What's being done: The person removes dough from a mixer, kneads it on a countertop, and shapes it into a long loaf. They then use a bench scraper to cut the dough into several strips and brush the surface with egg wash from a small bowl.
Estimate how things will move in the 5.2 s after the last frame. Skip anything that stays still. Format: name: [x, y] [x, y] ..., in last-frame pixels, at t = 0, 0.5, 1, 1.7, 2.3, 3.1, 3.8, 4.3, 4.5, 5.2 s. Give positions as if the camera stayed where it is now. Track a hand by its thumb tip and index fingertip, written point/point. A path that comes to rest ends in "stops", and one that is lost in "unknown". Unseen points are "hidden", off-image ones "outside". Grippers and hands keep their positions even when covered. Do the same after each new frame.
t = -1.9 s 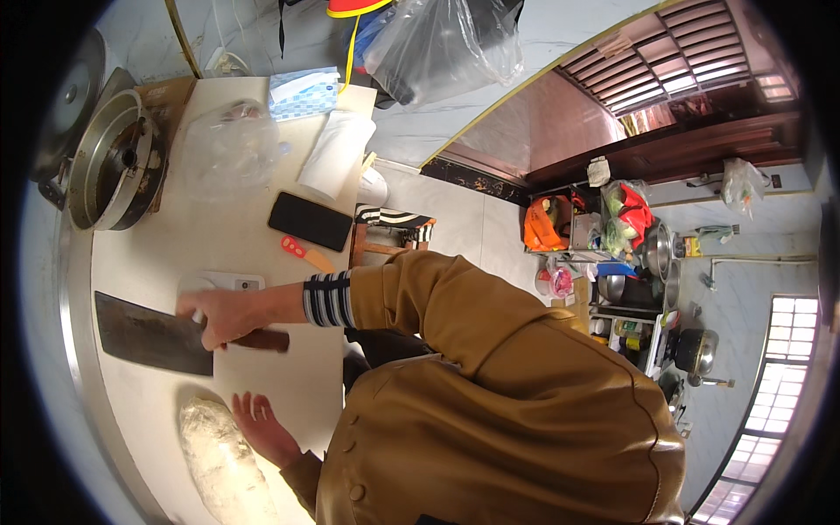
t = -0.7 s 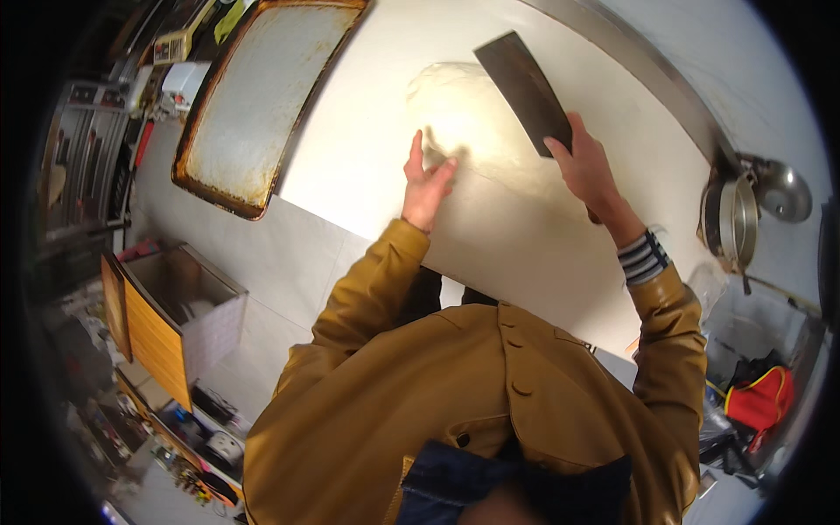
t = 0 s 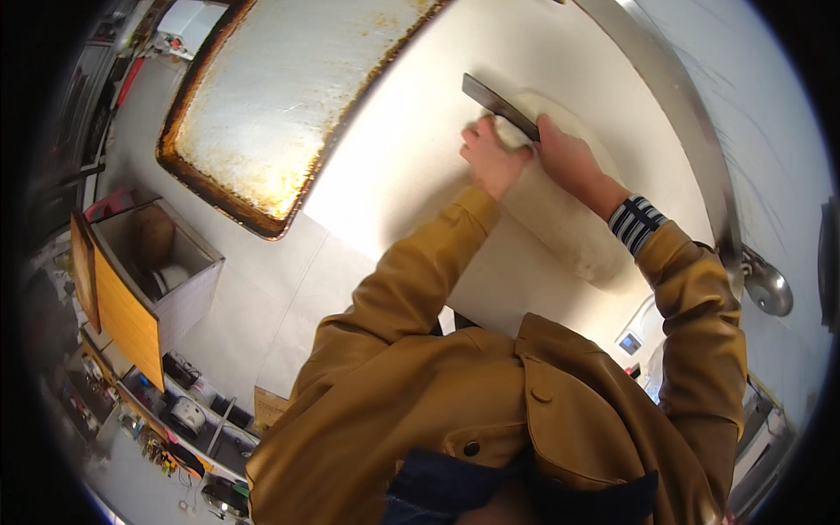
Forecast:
cleaver with wooden handle: [503, 108] [512, 107] [558, 159] [571, 160] [566, 182] [615, 229] [631, 242] [612, 222] [628, 246] [632, 260]
long dough loaf: [564, 197] [557, 200] [566, 197] [574, 219] [571, 206] [586, 205] [603, 207] [604, 218] [629, 241] [600, 186]
left hand: [529, 152]/[489, 120] [517, 191]/[494, 160] [523, 179]/[487, 137] [509, 245]/[498, 186] [530, 253]/[538, 194] [576, 271]/[565, 209] [592, 278]/[592, 224] [558, 335]/[590, 297] [559, 321]/[592, 279] [549, 235]/[574, 237]
right hand: [540, 142]/[543, 132] [540, 129]/[546, 116] [585, 194]/[590, 183] [600, 198]/[605, 189] [595, 212]/[596, 202] [635, 253]/[639, 247] [645, 259]/[647, 252] [624, 246]/[629, 240] [643, 264]/[648, 257] [634, 281]/[636, 274]

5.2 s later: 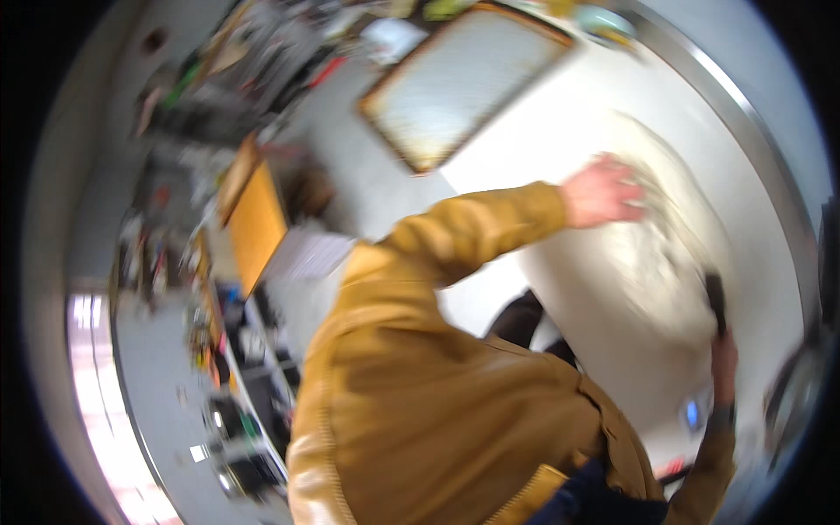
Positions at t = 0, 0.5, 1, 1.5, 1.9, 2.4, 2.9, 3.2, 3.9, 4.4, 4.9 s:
cleaver with wooden handle: [717, 304] [708, 314] [716, 340] [757, 322] [681, 190] [577, 145] [566, 132] [581, 123] [597, 173] [636, 233] [668, 280]
dough strip: hidden hidden [599, 211] [620, 224] [633, 237] [640, 265] [645, 273] [621, 249] [605, 257] [593, 250] [594, 247]
left hand: [609, 204]/[632, 209] [670, 299]/[680, 259] [648, 324]/[677, 292] [674, 334]/[687, 314] [612, 201]/[615, 170] [574, 170]/[546, 146] [582, 178]/[568, 158] [538, 165]/[524, 136] [564, 253]/[569, 238] [625, 276]/[628, 252] [629, 315]/[648, 287]
right hand: [716, 329]/[720, 324] [704, 346]/[706, 338] [709, 366]/[715, 365] [741, 346]/[743, 348] [686, 226]/[697, 228] [596, 175]/[607, 172] [581, 158]/[592, 152] [601, 159]/[610, 151] [621, 202]/[624, 196] [654, 267]/[659, 260] [683, 304]/[687, 297]

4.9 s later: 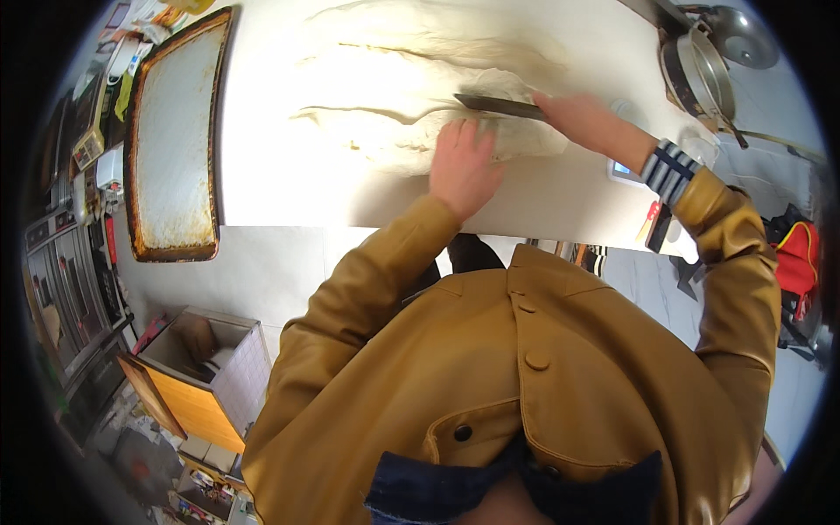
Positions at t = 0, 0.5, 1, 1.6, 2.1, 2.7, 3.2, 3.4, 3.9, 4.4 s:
cleaver with wooden handle: [504, 108] [482, 102] [522, 117] [610, 100] [635, 140] [598, 112] [527, 88] [527, 91] [551, 99] [603, 135]
dough strip: [420, 139] [416, 150] [394, 142] [433, 150] [433, 150] [433, 150] [433, 150] [433, 150] [421, 148] [405, 141]
dough strip: [427, 81] [427, 81] [427, 81] [431, 84] [428, 82] [433, 91] [409, 86] [405, 91] [434, 97] [434, 97]
left hand: [498, 168]/[491, 130] [514, 213]/[521, 184] [521, 175]/[534, 139] [546, 140]/[550, 116] [535, 102]/[526, 75] [373, 94]/[386, 55] [313, 88]/[343, 63] [305, 100]/[310, 71] [331, 161]/[349, 130] [459, 189]/[464, 135]
right hand: [538, 114]/[536, 105] [523, 116]/[520, 106] [556, 138]/[557, 129] [622, 125]/[627, 120] [640, 162]/[644, 162] [600, 131]/[605, 133] [534, 108]/[546, 115] [533, 110]/[544, 117] [553, 118]/[563, 128] [602, 150]/[604, 158]

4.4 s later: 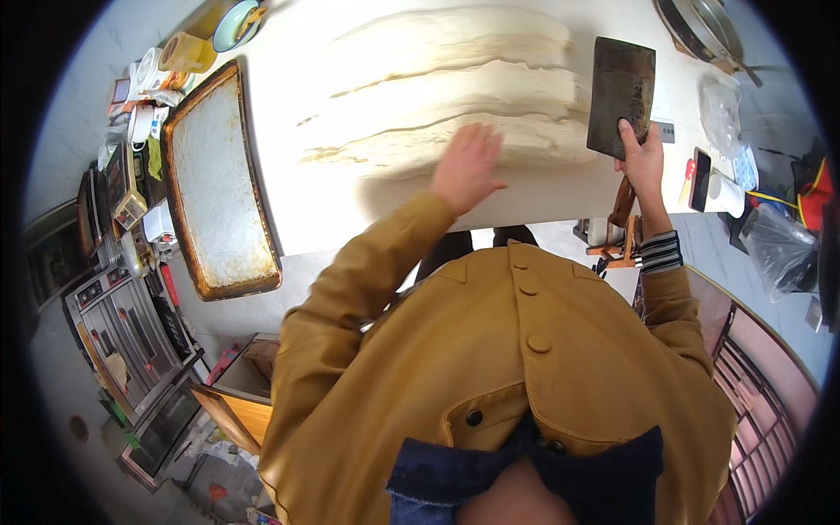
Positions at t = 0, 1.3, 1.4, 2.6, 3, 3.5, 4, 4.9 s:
cleaver with wooden handle: [621, 105] [645, 87] [640, 80] [318, 57] [316, 41] [378, 33] outside outside
long dough loaf: [446, 37] [446, 37] [446, 37] [439, 58] [428, 51] [441, 33] [436, 3] [436, 3]
dough strip: [440, 146] [470, 143] [470, 142] [480, 169] stops
dough strip: hidden hidden hidden hidden hidden hidden [399, 55] [421, 53]
left hand: [497, 184]/[490, 132] [589, 167]/[596, 127] [594, 166]/[601, 125] [362, 60]/[347, 63] [357, 76]/[342, 82] [427, 65]/[409, 39] [428, 74]/[404, 43] [494, 72]/[478, 39]
right hand: [622, 120]/[627, 128] [647, 113]/[652, 109] [639, 105]/[646, 101] [365, 47]/[357, 40] [352, 33]/[351, 22] [428, 29]/[420, 20] outside outside

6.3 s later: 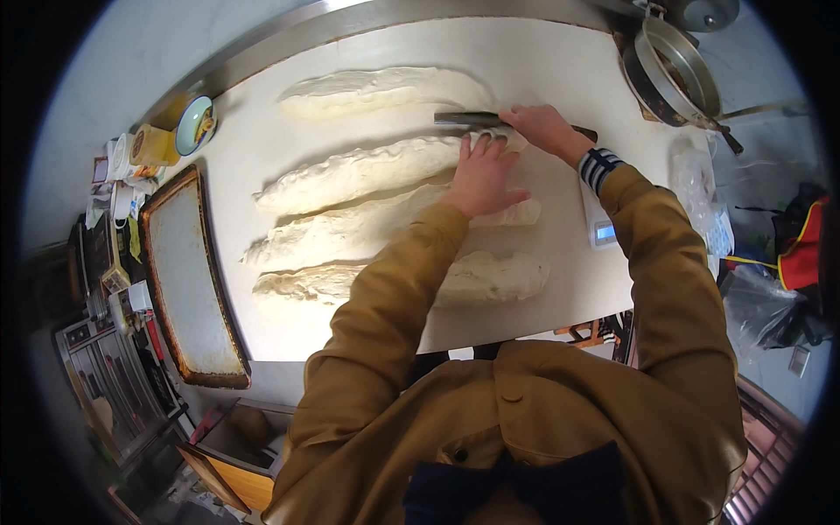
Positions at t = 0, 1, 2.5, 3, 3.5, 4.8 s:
cleaver with wooden handle: [475, 119] [494, 78] [520, 70] [534, 70] stops
dough strip: [446, 278] [446, 278] [446, 278] [446, 278] [446, 278] [393, 268]
dough strip: [381, 223] [381, 223] [381, 223] [381, 223] [413, 207] [395, 201]
dough strip: [381, 165] [374, 156] [395, 154] [400, 143] [378, 159] [378, 159]
left hand: [520, 198]/[516, 155] [319, 201]/[315, 151] [411, 181]/[411, 132] [416, 164]/[421, 125] [438, 226]/[440, 181] [332, 315]/[312, 278]
right hand: [514, 126]/[511, 119] [360, 187]/[347, 138] [546, 118]/[557, 104] [496, 145]/[488, 106] [477, 219]/[463, 186] [444, 313]/[422, 271]

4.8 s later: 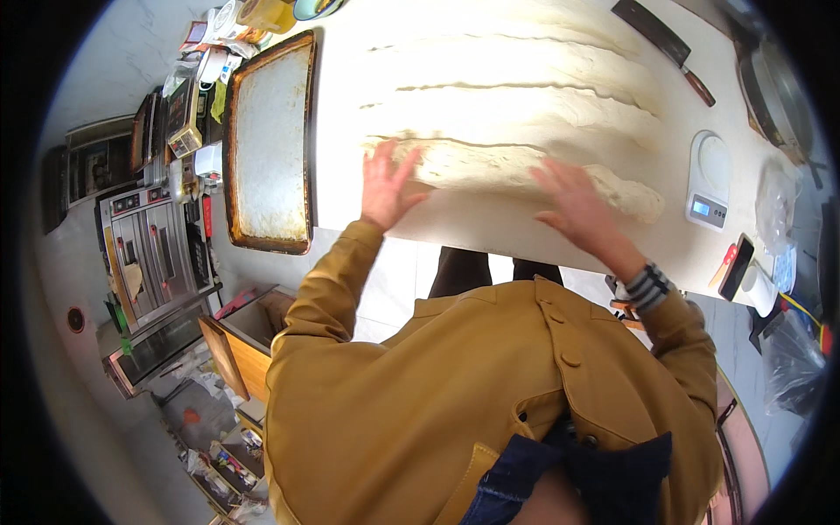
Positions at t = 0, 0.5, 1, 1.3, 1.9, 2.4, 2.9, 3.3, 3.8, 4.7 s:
long dough loaf: [518, 16] [518, 16] [518, 16] [518, 16] [518, 16] [524, 16] [502, 20] [508, 21] [470, 20] [417, 18]
dough strip: [499, 168] [472, 167] [464, 182] stops
dough strip: [509, 115] [509, 115] [503, 123] [505, 118] [507, 115] [484, 130] stops
small light-blue bowl: [316, 5] [316, 5] [316, 5] [316, 5] [316, 5] [316, 5] [316, 5] [316, 5] outside [359, 83]
wooden pastry brush: outside outside outside outside outside outside outside outside outside [427, 55]
left hand: [425, 195]/[419, 149] [378, 182]/[381, 151] [407, 147]/[404, 102] [402, 126]/[403, 99] [416, 113]/[413, 68] [467, 23]/outside [399, 36]/[406, 13] [412, 43]/[406, 7] [333, 14]/[342, 11] [367, 110]/[381, 100]
right hand: [544, 219]/[537, 169] [466, 186]/[456, 150] [440, 146]/[418, 99] [446, 120]/[440, 80] [597, 138]/[602, 95] [519, 29]/outside [517, 40]/[516, 5] [622, 58]/[615, 26] [585, 34]/[576, 0] [369, 62]/[374, 55]

